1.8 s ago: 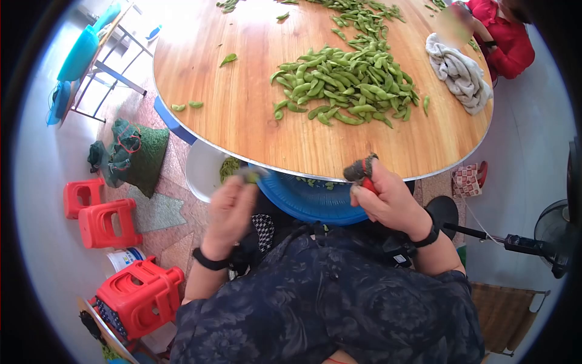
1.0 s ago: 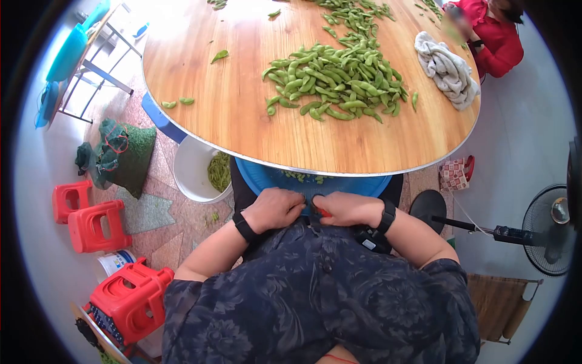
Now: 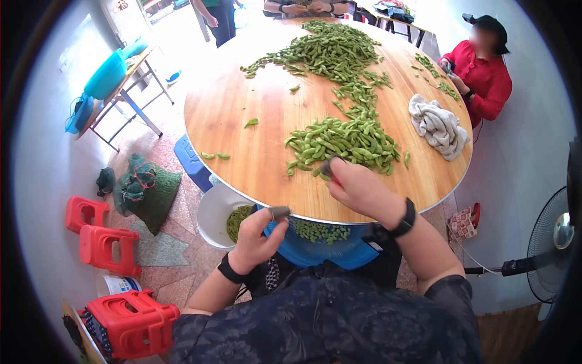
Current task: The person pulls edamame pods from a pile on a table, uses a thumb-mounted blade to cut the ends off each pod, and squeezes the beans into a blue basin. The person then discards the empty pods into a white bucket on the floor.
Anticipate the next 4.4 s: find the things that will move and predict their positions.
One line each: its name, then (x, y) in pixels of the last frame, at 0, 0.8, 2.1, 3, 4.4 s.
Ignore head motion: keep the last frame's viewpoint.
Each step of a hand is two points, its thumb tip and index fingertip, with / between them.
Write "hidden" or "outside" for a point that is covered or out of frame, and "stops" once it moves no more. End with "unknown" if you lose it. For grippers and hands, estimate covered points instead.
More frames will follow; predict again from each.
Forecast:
small red-handled knife: (336, 180) hidden (351, 212) (355, 215) hidden
green edamame pod: (324, 175) (332, 177) (340, 210) (340, 213) (319, 234)
left hand: (285, 224)/(287, 215) (323, 181)/(337, 180) (334, 214)/(331, 218) (335, 216)/(329, 228) (313, 239)/(317, 239)
right hand: (329, 185)/(334, 174) (336, 209)/(334, 200) (347, 211)/(341, 210) (348, 215)/(343, 217) (335, 225)/(334, 216)

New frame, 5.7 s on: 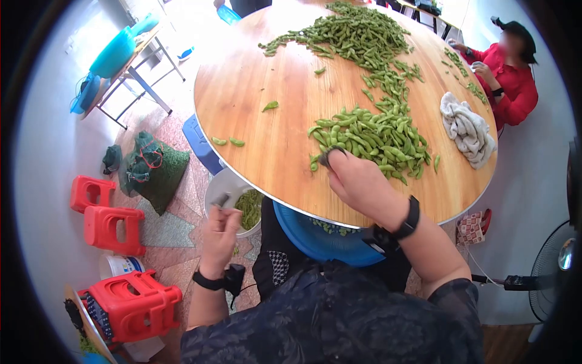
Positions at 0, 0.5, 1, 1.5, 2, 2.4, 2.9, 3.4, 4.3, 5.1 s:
small red-handled knife: hidden hidden hidden (380, 214) (378, 221) (375, 226) (371, 232) (367, 224) (358, 207) (381, 229)
green edamame pod: hidden hidden hidden (367, 211) (371, 218) (369, 226) (328, 222) hidden hidden hidden
short green edamame pod: (314, 166) (314, 166) (314, 166) (314, 166) (314, 166) (314, 166) (314, 166) (314, 166) (334, 217) (361, 226)
left hand: (236, 215)/(230, 199) (308, 211)/(313, 217) (335, 204)/(342, 219) (363, 216)/(361, 223) (368, 223)/(358, 229) (361, 218)/(358, 229) (325, 226)/(317, 229) (232, 223)/(227, 217) (324, 225)/(331, 220) (359, 233)/(352, 236)
right hand: (332, 174)/(333, 167) (317, 161)/(312, 152) (356, 222)/(341, 202) (377, 220)/(378, 217) (375, 223)/(375, 218) (374, 225)/(369, 220) (362, 237)/(366, 228) (340, 246)/(340, 237) (342, 212)/(346, 202) (376, 235)/(381, 229)

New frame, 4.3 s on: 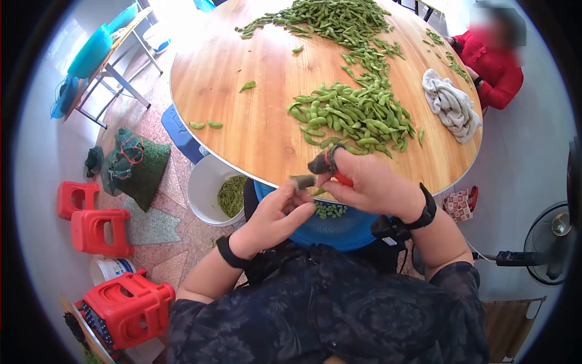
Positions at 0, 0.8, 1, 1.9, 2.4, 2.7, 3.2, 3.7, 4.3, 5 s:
small red-handled knife: (343, 178) (368, 203) (370, 204) (373, 212) (378, 200) (382, 192) (388, 178) (390, 204) (384, 212) (375, 220)
short green edamame pod: (318, 192) (347, 202) (352, 204) (354, 218) hidden hidden hidden hidden hidden hidden
green edamame pod: hidden hidden hidden hidden hidden hidden (353, 150) (360, 179) (360, 190) (354, 199)
left hand: (309, 200)/(315, 196) (346, 208)/(339, 212) (353, 207)/(345, 209) (354, 219)/(347, 220) (217, 205)/(209, 191) (269, 214)/(272, 203) (356, 164)/(360, 170) (357, 190)/(354, 201) (353, 198)/(338, 203) (353, 209)/(343, 213)
right hand: (327, 185)/(331, 174) (364, 209)/(368, 202) (366, 210)/(369, 201) (362, 222)/(362, 215) (365, 161)/(366, 152) (363, 137)/(365, 129) (375, 152)/(374, 145) (376, 186)/(367, 187) (371, 193)/(363, 193) (363, 206)/(359, 205)

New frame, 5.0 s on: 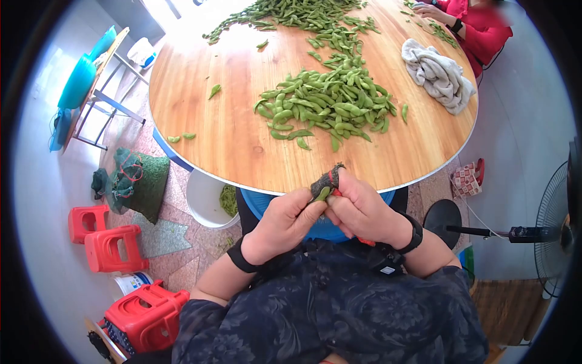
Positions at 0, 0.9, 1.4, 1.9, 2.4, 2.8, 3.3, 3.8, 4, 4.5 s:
small red-handled knife: (347, 215) (353, 224) (365, 231) (355, 228) (354, 231) (354, 224) (355, 215) (355, 207) (357, 206) hidden
green edamame pod: (323, 194) (325, 196) (327, 201) (329, 199) (326, 201) (313, 211) (316, 220) (335, 206) (336, 206) (315, 209)
left hand: (323, 205)/(315, 209) (326, 207)/(311, 206) (315, 194)/(326, 213) (324, 210)/(322, 214) (322, 210)/(329, 211) (308, 207)/(319, 201) (313, 220)/(324, 208) (315, 215)/(320, 211) (313, 228)/(315, 217) (309, 212)/(308, 215)
right hand: (332, 201)/(327, 200) (332, 196)/(329, 201) (338, 197)/(335, 203) (338, 198)/(336, 204) (334, 202)/(336, 207) (320, 213)/(331, 208) (324, 221)/(334, 216) (343, 207)/(352, 206) (345, 207)/(355, 206) (322, 215)/(334, 209)

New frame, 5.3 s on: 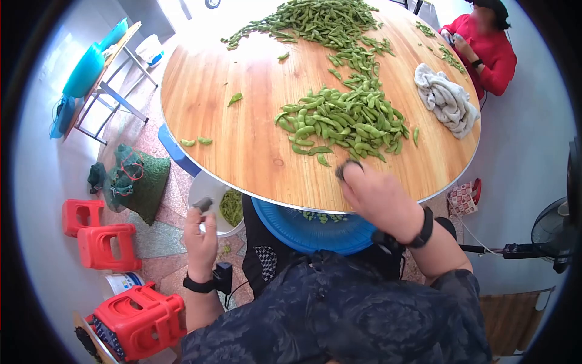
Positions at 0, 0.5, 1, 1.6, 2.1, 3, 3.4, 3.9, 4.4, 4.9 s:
small red-handled knife: hidden (353, 185) (349, 190) (345, 196) (349, 201) (354, 229) (338, 206) (317, 175) (296, 146) (313, 181)
green edamame pod: (323, 160) (321, 161) (312, 180) (328, 197) (332, 201) (333, 212) (339, 215) hidden hidden hidden
left hand: (211, 217)/(209, 204) (292, 197)/(300, 189) (307, 183)/(312, 189) (323, 202)/(318, 207) (326, 208)/(318, 209) (328, 218)/(321, 215) (333, 212)/(335, 215) (186, 214)/(177, 201) (302, 220)/(305, 207) (289, 183)/(303, 177)
right hand: (345, 187)/(351, 182) (324, 157)/(328, 165) (347, 178)/(337, 160) (343, 200)/(333, 191) (343, 208)/(341, 200) (341, 214)/(339, 210) (349, 218)/(346, 210) (327, 159)/(328, 152) (285, 147)/(288, 139) (289, 170)/(288, 154)

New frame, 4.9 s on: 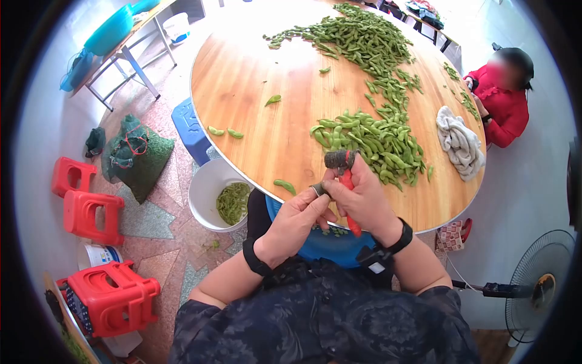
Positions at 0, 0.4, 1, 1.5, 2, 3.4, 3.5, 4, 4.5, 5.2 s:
small red-handled knife: (348, 198) (362, 204) hidden hidden (374, 226) hidden hidden hidden (378, 216) (366, 228)
green edamame pod: hidden (345, 207) (353, 218) (363, 226) (354, 232) hidden hidden hidden hidden hidden
green edamame pod: (377, 186) (377, 186) (377, 186) (377, 186) (377, 186) hidden hidden (351, 229) (348, 210) (349, 226)
left hand: (325, 196)/(337, 193) (341, 212)/(341, 219) (350, 220)/(342, 222) (358, 226)/(350, 227) (349, 228)/(350, 236) (342, 205)/(347, 220) (346, 209)/(350, 224) (349, 222)/(351, 230) (346, 217)/(343, 229) (348, 235)/(340, 235)
right hand: (329, 184)/(329, 168) (358, 208)/(357, 204) (360, 225)/(364, 215) (369, 229)/(370, 223) (363, 231)/(360, 230) (356, 222)/(360, 215) (358, 223)/(364, 217) (363, 231)/(370, 223) (371, 221)/(371, 219) (365, 234)/(368, 225)

